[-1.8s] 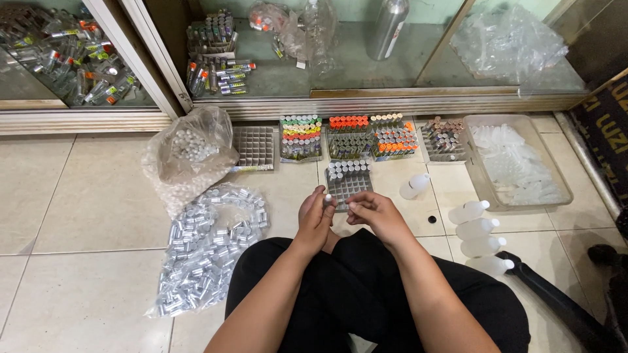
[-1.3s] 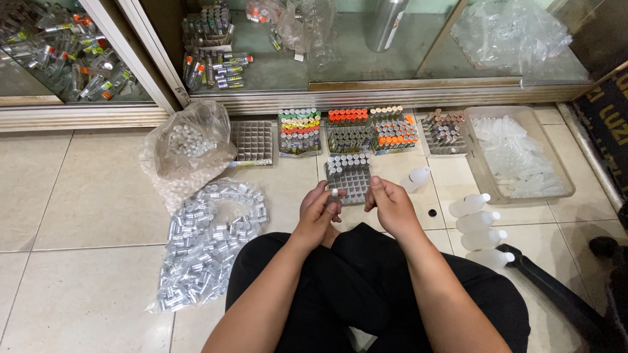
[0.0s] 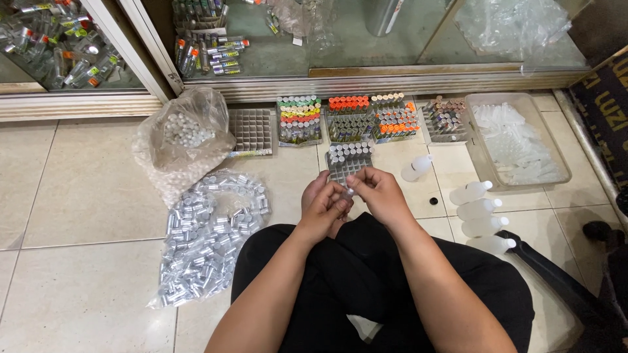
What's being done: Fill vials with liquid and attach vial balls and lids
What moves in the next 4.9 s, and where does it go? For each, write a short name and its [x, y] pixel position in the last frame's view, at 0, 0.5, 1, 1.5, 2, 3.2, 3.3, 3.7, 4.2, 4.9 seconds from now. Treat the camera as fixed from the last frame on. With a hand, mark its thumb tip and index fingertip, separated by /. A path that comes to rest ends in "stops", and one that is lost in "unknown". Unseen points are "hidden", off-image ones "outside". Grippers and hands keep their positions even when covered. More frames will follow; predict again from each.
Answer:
glass vial with white roller ball: [347, 194] [346, 188] [363, 191] [287, 195] [192, 222] [200, 220] [205, 216] [223, 209] [243, 212] [279, 193]
silver vial lid: hidden hidden hidden hidden hidden [218, 186] [220, 188] [212, 201] [243, 205] [280, 185]
left hand: [346, 200]/[347, 196] [337, 191]/[349, 191] [357, 197]/[362, 193] [285, 197]/[290, 188] [193, 222]/[193, 212] [200, 224]/[200, 214] [206, 221]/[206, 212] [224, 218]/[222, 205] [250, 212]/[242, 194] [279, 196]/[278, 182]
right hand: [348, 176]/[349, 185] [353, 188]/[349, 171] [361, 196]/[364, 186] [309, 198]/[300, 194] [239, 214]/[236, 216] [213, 183]/[212, 182] [214, 185]/[214, 181] [213, 199]/[202, 190] [248, 200]/[235, 198] [268, 187]/[280, 175]

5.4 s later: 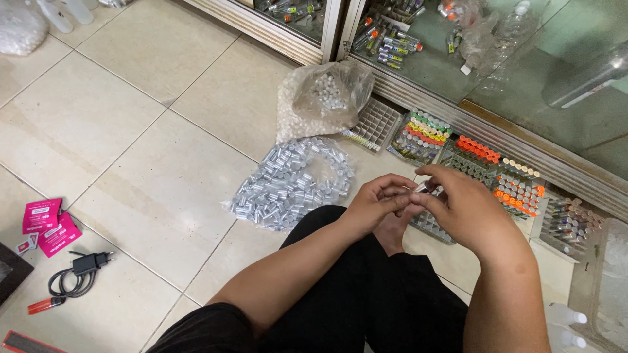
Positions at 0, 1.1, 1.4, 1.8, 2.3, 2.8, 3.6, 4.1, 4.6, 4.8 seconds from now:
glass vial with white roller ball: [412, 193] [500, 219] [541, 234] [550, 253] [547, 250] [534, 245] [531, 247] [516, 257] [513, 242] [548, 246]
silver vial lid: [421, 187] [517, 215] [566, 229] [560, 247] [556, 246] [543, 240] [539, 242] [524, 255] [524, 251] [586, 259]
left hand: [411, 200]/[414, 189] [496, 224]/[489, 216] [528, 234]/[527, 233] [539, 255]/[539, 249] [535, 244]/[523, 245] [517, 238]/[506, 239] [519, 242]/[523, 241] [502, 247]/[509, 242] [458, 176]/[504, 194] [458, 173]/[508, 191]
right hand: [413, 196]/[418, 173] [519, 219]/[516, 222] [552, 230]/[556, 233] [547, 252]/[541, 243] [549, 242]/[545, 236] [543, 236]/[541, 231] [525, 248]/[542, 235] [515, 260]/[529, 240] [566, 274]/[566, 267] [564, 246]/[575, 250]

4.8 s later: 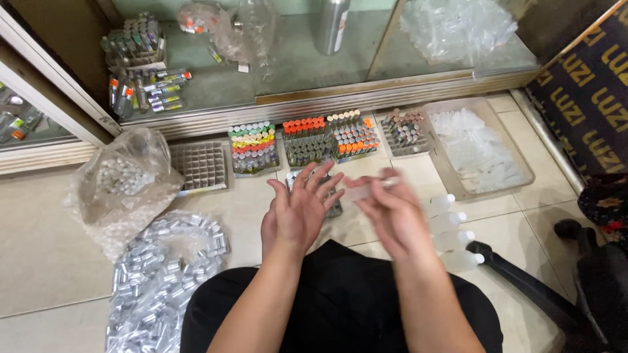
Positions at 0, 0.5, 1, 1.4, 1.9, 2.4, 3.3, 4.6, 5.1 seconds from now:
glass vial with white roller ball: [363, 191] [369, 220] [336, 215] [333, 215] [342, 220] [344, 216] [360, 212] [384, 234] [346, 222]
silver vial lid: [389, 182] [381, 219] [356, 207] [348, 214] [362, 211] [360, 211] [380, 203] [398, 235] [365, 216]
left hand: [266, 182]/[315, 165] [270, 182]/[318, 172] [288, 186]/[331, 176] [278, 189]/[325, 171] [289, 193]/[338, 176] [284, 191]/[329, 176] [286, 189]/[327, 176] [275, 194]/[320, 177] [286, 200]/[334, 182]
right hand: [370, 184]/[379, 180] [354, 202]/[369, 201] [334, 207]/[348, 202] [347, 215]/[347, 208] [348, 211]/[358, 207] [347, 201]/[354, 202] [363, 201]/[374, 197] [370, 223]/[397, 224] [341, 216]/[359, 212]

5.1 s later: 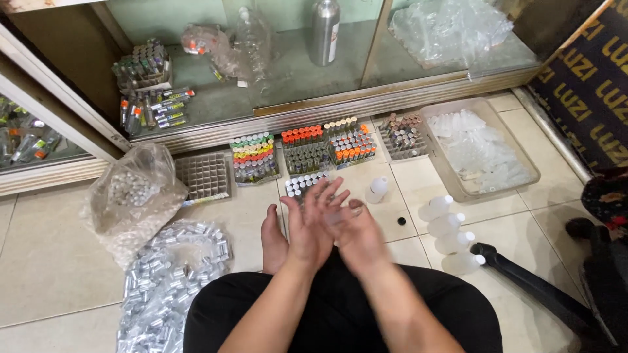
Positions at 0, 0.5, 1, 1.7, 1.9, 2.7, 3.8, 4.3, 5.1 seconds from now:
glass vial with white roller ball: [336, 217] [365, 210] [329, 221] [347, 180] [324, 187] [306, 189] stops
silver vial lid: [354, 211] [389, 201] [340, 221] [351, 174] [325, 183] [307, 187] stops
left hand: [280, 197]/[327, 180] [270, 193]/[317, 175] [268, 192]/[315, 175] [251, 176]/[278, 180] [261, 174]/[280, 181] [272, 170]/[281, 178] [318, 196]/[320, 199] [333, 193]/[335, 194] [338, 177]/[340, 180]
right hand: [333, 212]/[350, 208] [372, 203]/[383, 195] [355, 204]/[363, 199] [338, 190]/[347, 173] [320, 196]/[321, 182] [306, 194]/[302, 185] [429, 204]/[428, 200] [474, 160]/[475, 163] [437, 136]/[429, 129]

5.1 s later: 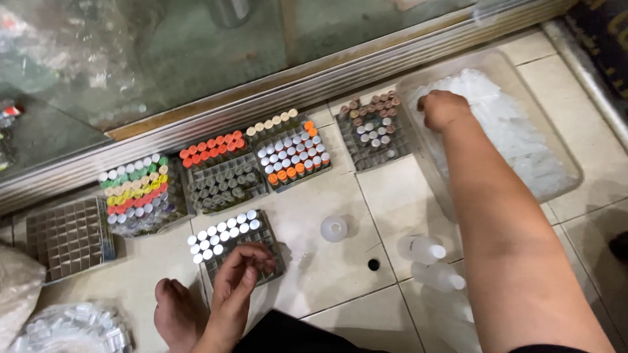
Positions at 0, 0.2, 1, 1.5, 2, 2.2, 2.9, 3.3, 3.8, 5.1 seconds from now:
open clear glass vial: hidden hidden [452, 167] [322, 330] [289, 325] [293, 314] [254, 287] [246, 290] [226, 310] [226, 313]
uncapped translucent plastic bottle: [335, 228] [335, 228] [335, 228] [335, 228] [335, 228] [335, 228] [335, 231] [322, 235] [280, 278] [273, 283]
left hand: [254, 267]/[265, 259] [247, 271]/[258, 264] [280, 285]/[281, 269] [303, 346]/[293, 301] [298, 324]/[300, 305] [300, 314]/[301, 296] [267, 289]/[268, 277] [254, 293]/[261, 282] [238, 313]/[244, 307] [238, 314]/[243, 313]
right hand: [432, 121]/[419, 108] [438, 115]/[426, 107] [445, 167]/[461, 156] [306, 338]/[318, 310] [282, 351]/[290, 332] [293, 332]/[299, 310] [317, 251]/[352, 208] [303, 258]/[316, 220] [280, 295]/[263, 256] [274, 282]/[244, 270]

